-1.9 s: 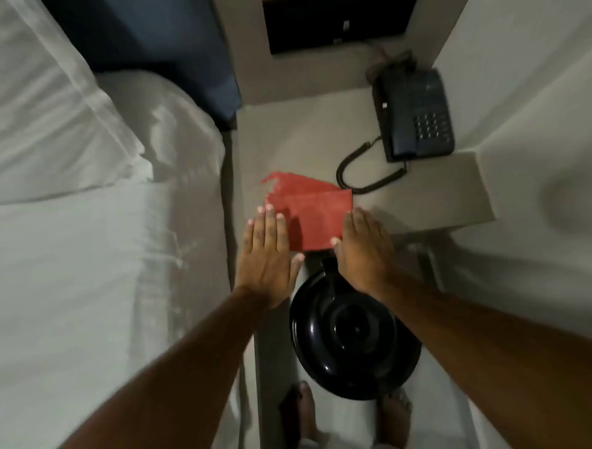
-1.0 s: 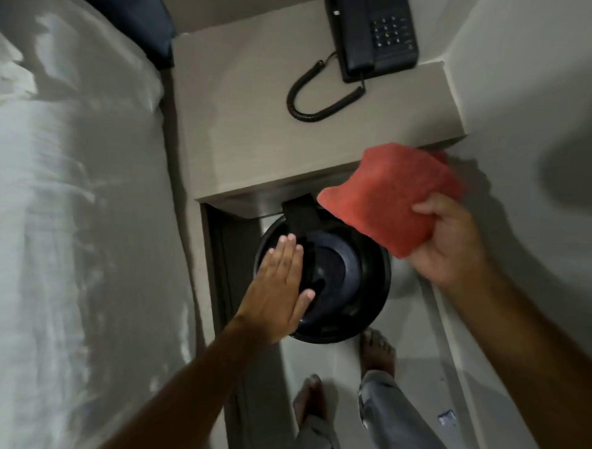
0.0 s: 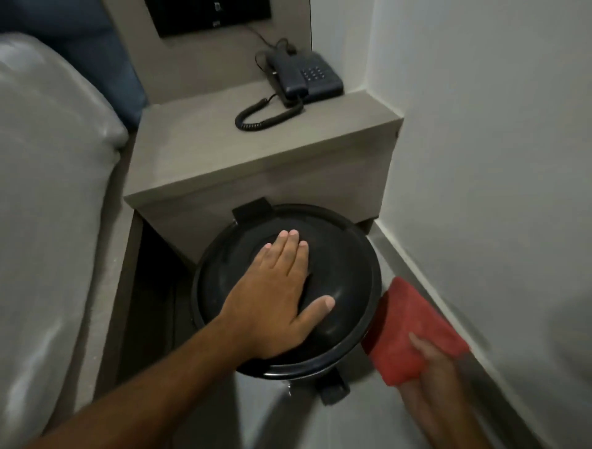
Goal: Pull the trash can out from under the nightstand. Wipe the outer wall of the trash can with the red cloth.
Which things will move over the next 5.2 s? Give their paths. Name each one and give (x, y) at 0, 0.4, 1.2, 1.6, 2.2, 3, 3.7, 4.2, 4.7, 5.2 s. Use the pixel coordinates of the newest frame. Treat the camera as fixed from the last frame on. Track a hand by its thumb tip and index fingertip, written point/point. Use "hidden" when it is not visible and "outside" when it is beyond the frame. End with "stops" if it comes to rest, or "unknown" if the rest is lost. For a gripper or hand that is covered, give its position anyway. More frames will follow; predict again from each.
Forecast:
red cloth: (410, 331) (426, 336) (454, 307) (349, 250) (347, 265) (376, 285) (407, 338) (431, 311) (422, 314) (401, 335)
black pedal trash can: (289, 294) (294, 293) (309, 306) (314, 306) (302, 304) (314, 317) (319, 322) (348, 279) (336, 273) (335, 264)
left hand: (331, 293)/(304, 236) (339, 322)/(307, 257) (283, 291)/(270, 251) (302, 295)/(298, 266) (289, 292)/(277, 249) (298, 328)/(281, 226) (302, 312)/(297, 236) (420, 326)/(391, 245) (312, 338)/(337, 247) (340, 334)/(348, 239)
right hand: (405, 333)/(401, 316) (440, 327)/(428, 313) (447, 291)/(443, 275) (322, 268)/(332, 232) (312, 295)/(331, 256) (358, 296)/(364, 264) (386, 330)/(379, 320) (387, 324)/(409, 291) (410, 299)/(393, 278) (402, 313)/(384, 299)

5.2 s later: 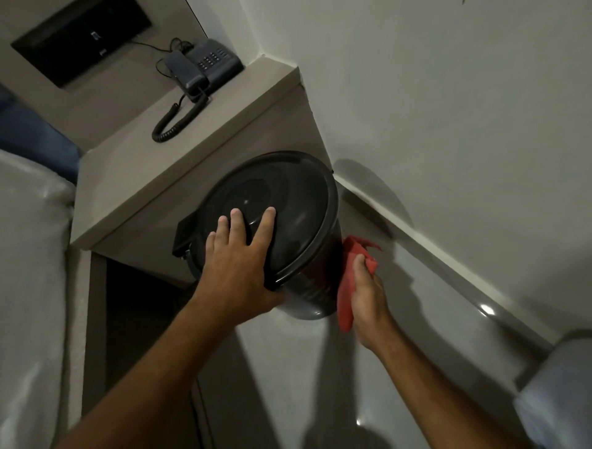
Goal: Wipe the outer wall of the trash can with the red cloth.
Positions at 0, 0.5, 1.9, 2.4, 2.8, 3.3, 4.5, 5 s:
red cloth: (353, 273) (332, 218) (350, 232) (302, 226) (362, 246) (360, 239) (364, 247) (354, 230)
black pedal trash can: (273, 231) (281, 273) (265, 263) (268, 269) (268, 240) (276, 236) (267, 266) (264, 242)
left hand: (291, 292)/(266, 204) (274, 218)/(240, 231) (241, 227)/(215, 235) (245, 216)/(215, 234) (267, 313)/(220, 188) (268, 306)/(281, 228) (278, 170)/(246, 154) (297, 221)/(238, 169)
right hand: (352, 253)/(332, 246) (287, 266)/(293, 224) (326, 249)/(321, 221) (284, 267)/(269, 233) (344, 267)/(348, 238) (341, 256)/(342, 228) (349, 251)/(351, 232) (336, 247)/(337, 233)

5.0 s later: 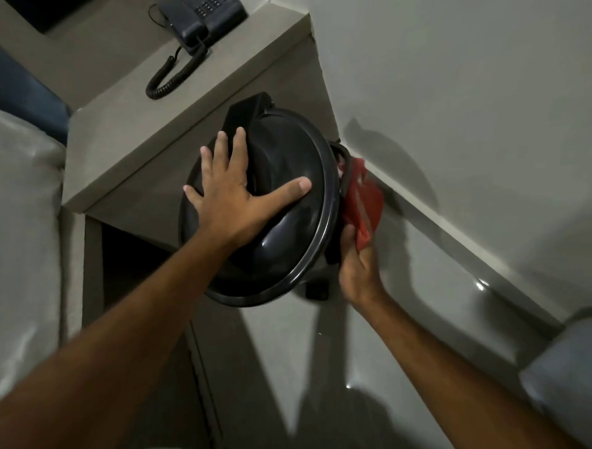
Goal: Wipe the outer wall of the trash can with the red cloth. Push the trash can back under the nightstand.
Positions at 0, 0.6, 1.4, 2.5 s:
red cloth: (363, 199) (353, 247) (361, 267) (260, 237)
black pedal trash can: (268, 208) (263, 201) (266, 215) (208, 176)
left hand: (306, 183)/(242, 127) (305, 130)/(221, 128) (300, 144)/(232, 146) (196, 166)/(218, 175)
right hand: (344, 216)/(344, 202) (344, 233)/(330, 228) (345, 261)/(335, 251) (325, 133)/(259, 171)

